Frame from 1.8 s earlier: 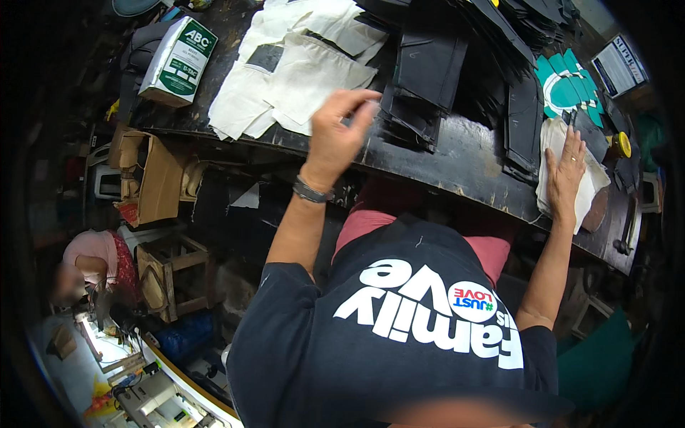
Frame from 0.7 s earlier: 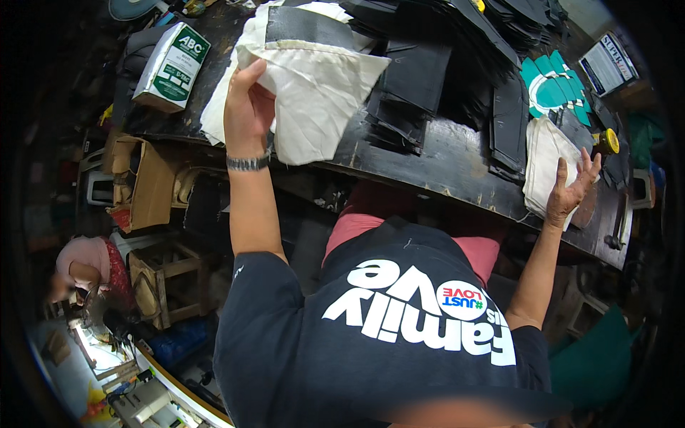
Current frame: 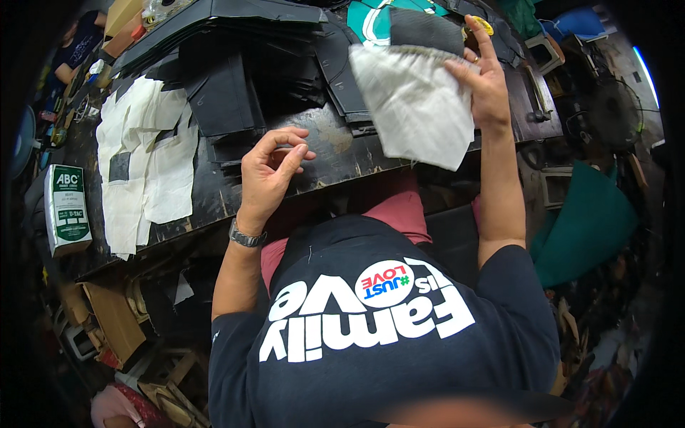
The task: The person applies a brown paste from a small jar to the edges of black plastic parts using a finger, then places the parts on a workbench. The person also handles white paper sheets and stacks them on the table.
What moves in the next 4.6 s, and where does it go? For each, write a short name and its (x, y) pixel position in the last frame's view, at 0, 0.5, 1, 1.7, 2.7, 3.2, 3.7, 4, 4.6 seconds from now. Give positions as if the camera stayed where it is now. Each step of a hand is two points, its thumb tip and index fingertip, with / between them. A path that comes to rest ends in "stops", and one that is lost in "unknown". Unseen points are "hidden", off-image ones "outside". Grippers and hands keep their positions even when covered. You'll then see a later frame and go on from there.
white fabric piece with dark panel: (417, 93) (426, 82) (428, 81) (428, 81) (428, 81) hidden hidden hidden hidden
white fabric piece with dark panel: (134, 107) (134, 107) (134, 107) (141, 102) (284, 140) (427, 81) (428, 82) (430, 84) (424, 80)
left hand: (303, 149)/(304, 141) (316, 157)/(314, 150) (321, 161)/(318, 155) (151, 100)/(143, 111) (214, 181)/(246, 131) (321, 159)/(319, 151) (325, 161)/(322, 151) stops
right hand: (446, 71)/(462, 23) (438, 59)/(458, 23) (395, 81)/(412, 39) (393, 89)/(409, 48) (358, 153)/(385, 69) (449, 55)/(462, 21) (446, 60)/(454, 17) (450, 62)/(452, 18) (421, 68)/(436, 32)

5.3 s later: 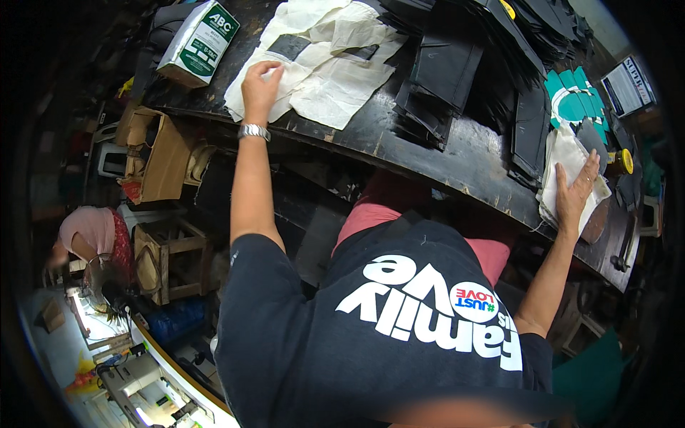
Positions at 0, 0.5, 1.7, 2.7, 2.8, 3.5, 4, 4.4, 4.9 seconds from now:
white fabric piece with dark panel: (273, 83) (273, 82) (275, 90) (279, 46) (324, 64) (522, 184) (573, 180) (575, 174) (575, 174)
left hand: (282, 68)/(275, 62) (268, 63)/(251, 61) (255, 85)/(237, 68) (222, 51)/(215, 42) (256, 57)/(255, 40) (494, 169)/(499, 149) (473, 178)/(478, 170) (474, 179)/(479, 170) (423, 131)/(426, 122)
right hand: (561, 163)/(594, 151) (564, 165)/(599, 156) (571, 169)/(602, 162) (570, 170)/(599, 161) (576, 172)/(605, 165) (549, 192)/(590, 161) (590, 175)/(617, 169) (595, 179)/(625, 174) (558, 159)/(582, 141)

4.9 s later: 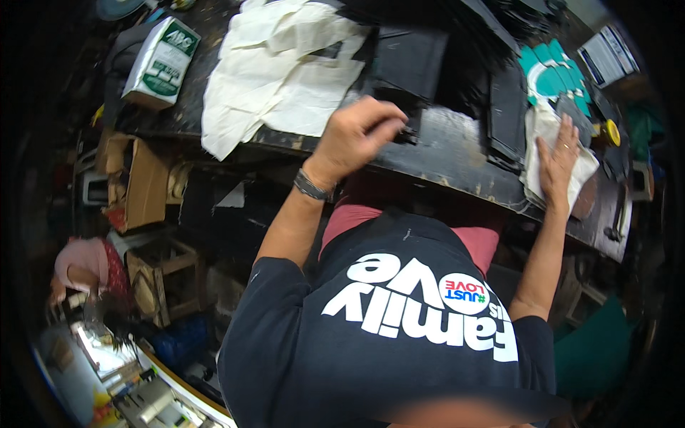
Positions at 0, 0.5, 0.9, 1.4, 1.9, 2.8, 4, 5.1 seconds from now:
white fabric piece with dark panel: (255, 73) (255, 73) (249, 69) (262, 105) (450, 165) (560, 154) (565, 158) (565, 158)
left hand: (392, 126)/(395, 117) (281, 80)/(271, 70) (281, 67)/(274, 63) (260, 41)/(267, 37) (470, 223)/(478, 216) (355, 99)/(357, 94) (420, 181)/(460, 184) (527, 222)/(542, 191)
right hand: (539, 136)/(563, 116) (541, 138)/(573, 119) (540, 139)/(572, 120) (553, 142)/(591, 134) (477, 166)/(503, 115) (587, 137)/(606, 120) (542, 131)/(571, 114) unknown

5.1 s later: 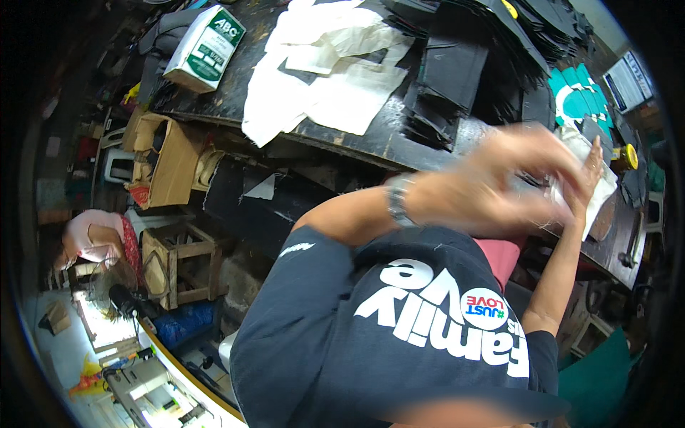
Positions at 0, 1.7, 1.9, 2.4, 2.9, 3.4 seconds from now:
white fabric piece with dark panel: (356, 93) (489, 193) (574, 182) (582, 171) (585, 175) (594, 175)
left hand: (553, 221)/(567, 194) (487, 256)/(497, 240) (448, 148)/(452, 140) unknown

